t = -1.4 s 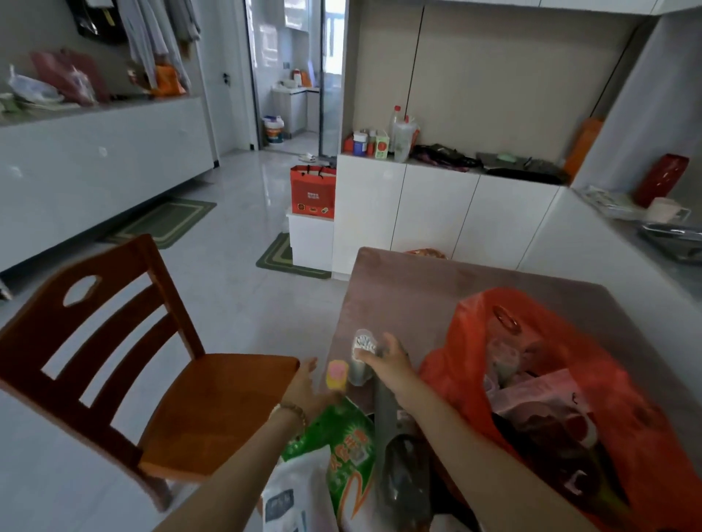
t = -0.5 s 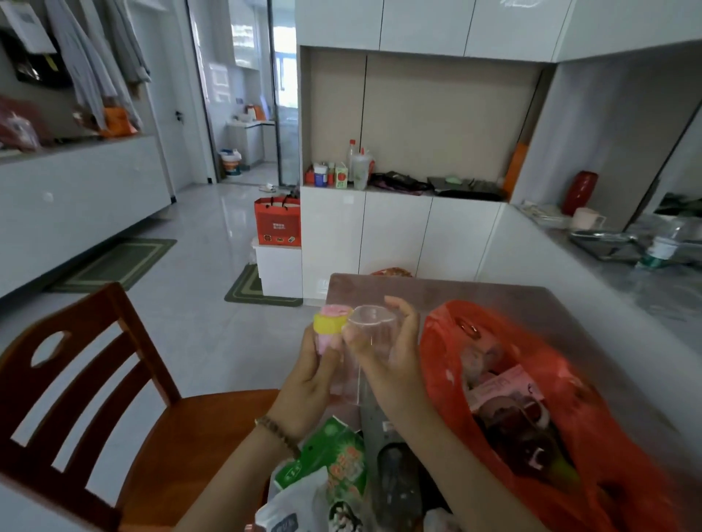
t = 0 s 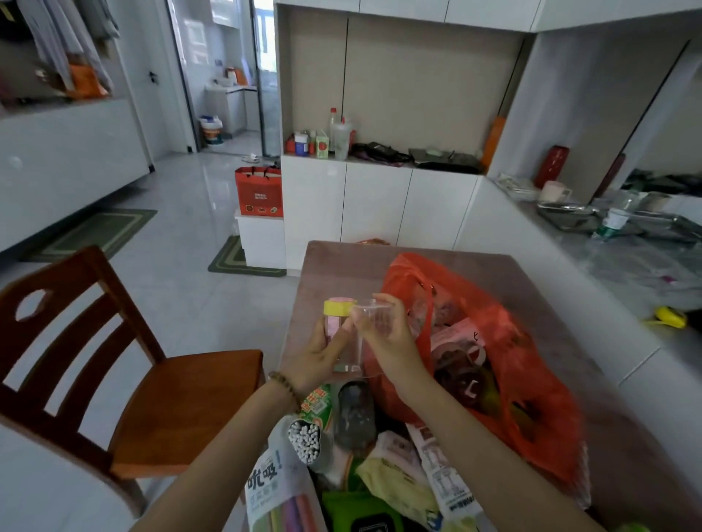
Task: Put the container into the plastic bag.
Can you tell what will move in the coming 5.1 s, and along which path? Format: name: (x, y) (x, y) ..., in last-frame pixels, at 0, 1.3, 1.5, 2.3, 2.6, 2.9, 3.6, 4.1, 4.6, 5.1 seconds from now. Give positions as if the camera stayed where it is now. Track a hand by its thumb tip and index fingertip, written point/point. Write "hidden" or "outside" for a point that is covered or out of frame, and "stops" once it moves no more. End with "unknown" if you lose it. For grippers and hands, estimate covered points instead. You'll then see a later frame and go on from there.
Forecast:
small jar with yellow and pink lid: (339, 324) (296, 393) (307, 383) (446, 322) (434, 334) (427, 339) stops
pale green cotton swab holder: (307, 443) (307, 443) (307, 443) (307, 443) (307, 443) (307, 443) (303, 443) (300, 387) (325, 368) (339, 384)
clear plastic cover: (373, 335) (343, 440) (340, 448) (371, 434) (371, 434) (371, 434) (335, 431) (362, 341) (389, 307) (383, 327)
red plastic bag: (472, 362) (472, 362) (472, 362) (459, 354) (465, 349) (471, 373) stops
left hand: (360, 319)/(351, 303) (299, 385)/(310, 381) (307, 373)/(319, 372) (418, 305)/(413, 297) (412, 305)/(400, 291) (381, 324)/(365, 311) (325, 466)/(302, 424) (307, 375)/(319, 361) (325, 348)/(354, 354) (343, 368)/(367, 364)
right hand: (354, 313)/(367, 296) (336, 422)/(353, 396) (343, 394)/(343, 386) (439, 332)/(453, 317) (424, 335)/(435, 335) (443, 310)/(445, 296) (318, 422)/(350, 393) (374, 326)/(380, 309) (408, 285)/(393, 269) (393, 309)/(385, 283)

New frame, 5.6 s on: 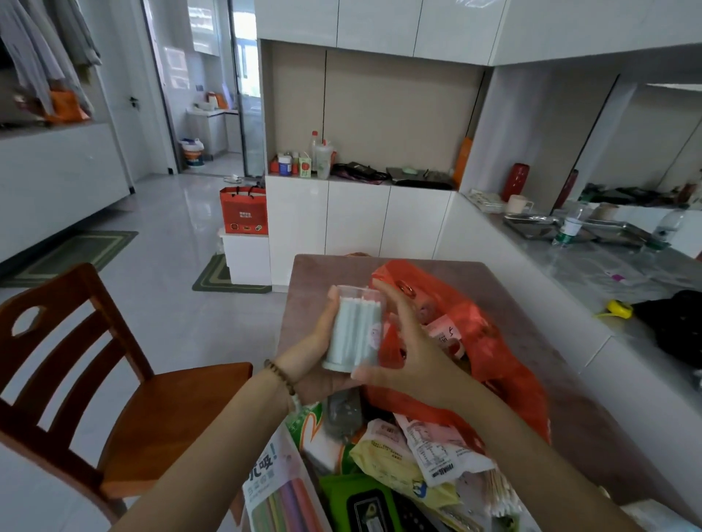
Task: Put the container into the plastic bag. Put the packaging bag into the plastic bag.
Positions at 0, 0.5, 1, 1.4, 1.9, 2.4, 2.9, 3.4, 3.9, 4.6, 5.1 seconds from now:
pale green cotton swab holder: (354, 332) (460, 282) (431, 329) hidden hidden hidden hidden hidden hidden hidden hidden
clear plastic cover: (356, 324) (445, 274) (419, 329) hidden hidden hidden hidden hidden hidden hidden hidden
red plastic bag: (461, 356) (461, 356) (453, 342) (447, 331) (444, 344) (432, 356) (429, 354) (434, 349) (436, 348) (437, 355) (433, 362)
grey-green perforated holder with clear cap: (343, 408) (343, 408) (343, 408) (343, 408) (343, 408) (331, 367) (335, 381) (479, 398) (439, 334) (400, 338) (400, 338)
left hand: (342, 293)/(387, 330) (426, 249)/(455, 279) (383, 288)/(381, 291) (374, 285)/(385, 290) (365, 302)/(370, 287) (345, 303)/(348, 284) (348, 292)/(353, 279) (370, 280)/(369, 271) (375, 281)/(379, 266) (353, 304)/(362, 292) (378, 362)/(345, 333)
right hand: (353, 370)/(369, 281) (461, 282)/(429, 275) (423, 328)/(432, 329) (376, 324)/(384, 316) (392, 367)/(383, 363) (314, 398)/(350, 376) (335, 422)/(359, 380) (557, 468)/(538, 395) (449, 351)/(465, 331) (422, 333)/(426, 329) (439, 432)/(441, 432)

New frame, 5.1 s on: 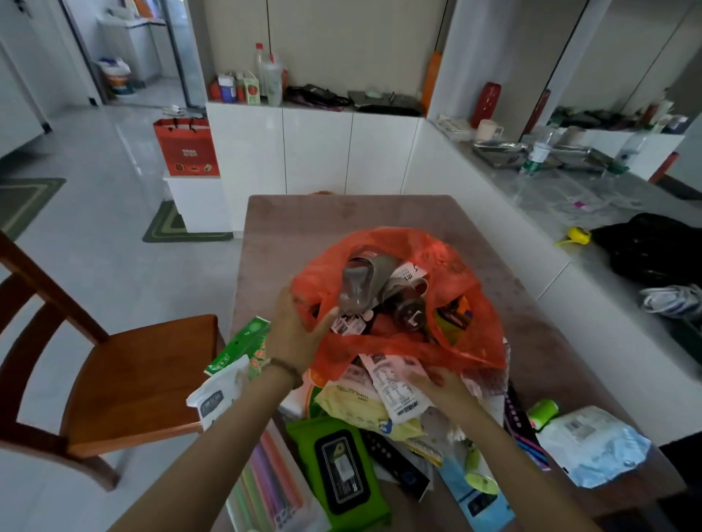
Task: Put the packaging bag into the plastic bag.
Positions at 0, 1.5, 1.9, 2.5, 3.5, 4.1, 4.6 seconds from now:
red plastic bag: (397, 305) (399, 303) (399, 303) (413, 293) (425, 296) (408, 346) (408, 346)
white printed pouch: (397, 384) (382, 429) (435, 406) (354, 277) (392, 384) stops
pale yellow baby wipes pack: (360, 404) (370, 472) (409, 437) (383, 253) (380, 322) (367, 396) (343, 403)
pack of colored straws: (261, 455) (261, 455) (261, 455) (261, 455) (261, 455) (261, 455) (249, 488)
green wet wipes pack: (338, 472) (338, 472) (338, 472) (338, 472) (338, 472) (338, 472) (325, 496)
left hand: (337, 310)/(300, 281) (378, 399)/(372, 395) (442, 364)/(411, 350) (300, 250)/(303, 277) (325, 261)/(331, 260) (308, 360)/(296, 343) (266, 462)/(231, 464)
right hand: (403, 372)/(406, 370) (394, 426)/(399, 420) (434, 409)/(414, 385) (350, 270)/(363, 267) (385, 330)/(380, 298) (358, 416)/(352, 399) (301, 497)/(327, 467)

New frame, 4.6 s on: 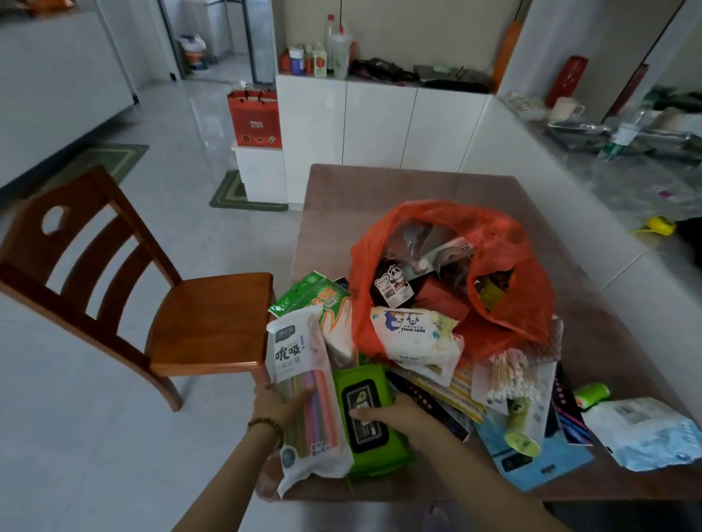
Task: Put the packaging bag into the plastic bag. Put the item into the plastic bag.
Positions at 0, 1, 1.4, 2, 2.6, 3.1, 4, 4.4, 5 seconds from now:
red plastic bag: (452, 280) (452, 280) (471, 257) (487, 245) (494, 248) (483, 254) (455, 277) stops
pack of colored straws: (307, 397) (383, 296) (432, 294) (434, 294) (439, 272) (425, 280) (435, 281) stops
green wet wipes pack: (369, 420) (405, 302) (476, 289) (474, 291) (490, 240) (457, 238) (470, 233) stops
white roll with green label: (532, 400) (532, 400) (532, 400) (532, 400) (532, 400) (532, 400) (532, 400) (532, 400) (558, 388)
grey scouring pad: (545, 342) hidden hidden hidden hidden hidden hidden hidden (569, 330)
left hand: (318, 386)/(287, 386) (395, 288)/(381, 269) (393, 232)/(369, 244) (398, 213)/(412, 219) (398, 193)/(410, 198) (404, 203)/(408, 211) (373, 275)/(367, 265) (505, 291)/(496, 272) (521, 356)/(505, 362)
right hand: (348, 417)/(369, 403) (406, 287)/(393, 277) (484, 278)/(453, 282) (482, 270)/(452, 281) (484, 226)/(482, 231) (466, 216)/(480, 247) (426, 293)/(445, 264) (533, 313)/(537, 295) (553, 337)/(554, 349)

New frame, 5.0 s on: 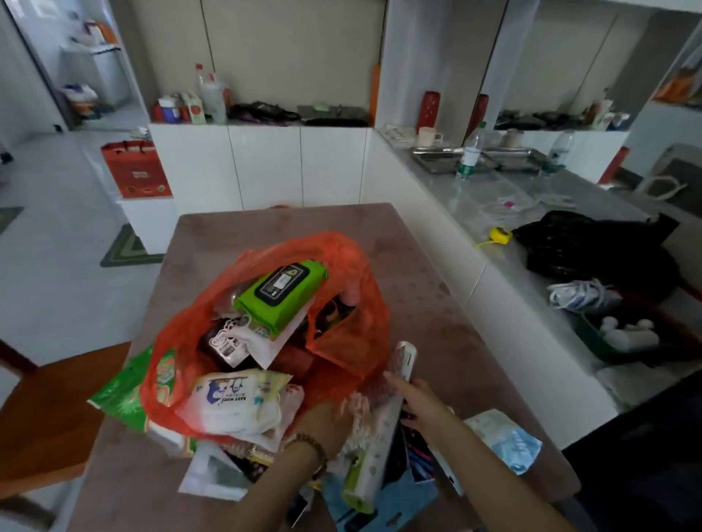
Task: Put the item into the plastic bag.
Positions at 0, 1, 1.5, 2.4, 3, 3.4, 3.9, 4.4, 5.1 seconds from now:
red plastic bag: (280, 335) (280, 335) (280, 335) (277, 296) (279, 291) (279, 314) (278, 321) (283, 331) (283, 331)
white roll with green label: (378, 433) (423, 416) (298, 421) (261, 285) (257, 270) (249, 284) stops
grey scouring pad: (399, 362) (447, 313) (272, 309) (287, 227) hidden hidden hidden hidden hidden
bag of cotton swabs with white card pack: (353, 422) (353, 422) (353, 422) (353, 422) (353, 422) (353, 422) (353, 422) (348, 434) (419, 439)
left hand: (349, 403)/(343, 410) (368, 371)/(368, 398) (166, 368)/(146, 360) (175, 246)/(182, 240) (176, 247)/(186, 237) (202, 292)/(213, 288) (225, 354)/(192, 327) (330, 444)/(316, 438) (351, 430)/(362, 442)
right hand: (381, 374)/(394, 382) (439, 324)/(427, 327) (270, 325)/(257, 335) (248, 234)/(303, 239) (251, 252)/(289, 237) (267, 292)/(260, 273) (335, 360)/(334, 348) (354, 418)/(360, 424) (412, 449)/(409, 445)

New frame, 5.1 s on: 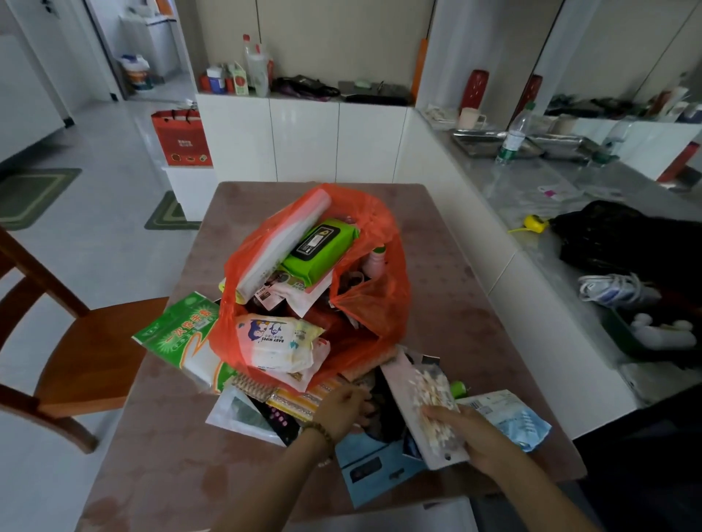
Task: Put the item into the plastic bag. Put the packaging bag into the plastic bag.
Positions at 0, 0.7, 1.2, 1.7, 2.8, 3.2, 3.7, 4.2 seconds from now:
red plastic bag: (316, 285) (316, 285) (326, 280) (325, 262) (323, 278) (312, 282) stops
bag of cotton swabs with white card pack: (428, 406) (419, 315) (284, 269) (329, 313) (370, 304) stops
yellow striped scouring pad: (313, 397) (313, 397) (313, 397) (313, 397) (313, 397) (313, 397) (317, 401) (315, 447)
tan scouring pad: (367, 364) (367, 364) (367, 364) (367, 364) (367, 364) (367, 364) (380, 374) (332, 426)
left hand: (364, 388)/(373, 399) (426, 314)/(426, 306) (290, 259)/(286, 261) (340, 294)/(330, 279) (350, 276)/(353, 275) (337, 376)/(336, 385) (313, 401)/(318, 414) (315, 409)/(328, 421)
right hand: (420, 413)/(418, 410) (412, 324)/(416, 306) (330, 314)/(349, 283) (415, 233)/(422, 262) (417, 264)/(419, 276) (400, 349)/(398, 351) (386, 386)/(382, 389) (349, 421)/(338, 429)

